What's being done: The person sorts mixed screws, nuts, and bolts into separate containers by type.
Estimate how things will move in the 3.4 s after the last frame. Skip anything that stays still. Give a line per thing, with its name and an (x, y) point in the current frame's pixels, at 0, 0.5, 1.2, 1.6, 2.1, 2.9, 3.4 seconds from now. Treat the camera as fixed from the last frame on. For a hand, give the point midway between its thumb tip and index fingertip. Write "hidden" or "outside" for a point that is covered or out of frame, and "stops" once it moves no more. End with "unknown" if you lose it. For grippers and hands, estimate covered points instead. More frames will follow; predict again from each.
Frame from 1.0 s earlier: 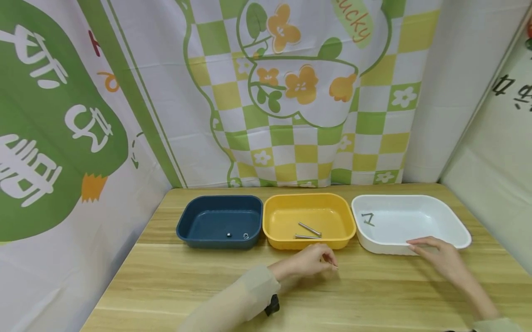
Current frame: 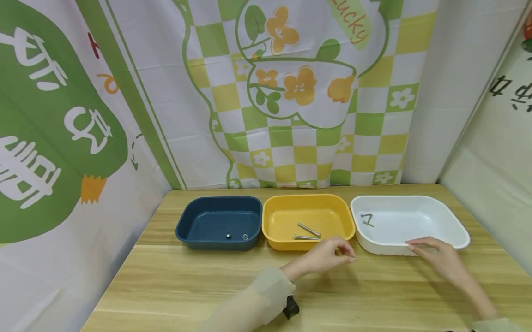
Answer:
small brass screw: (356, 259) (365, 251) (373, 242) (378, 238) (382, 235) stops
left hand: (356, 257) (365, 250) (372, 240) (377, 236) (382, 235) (380, 231) (368, 229)

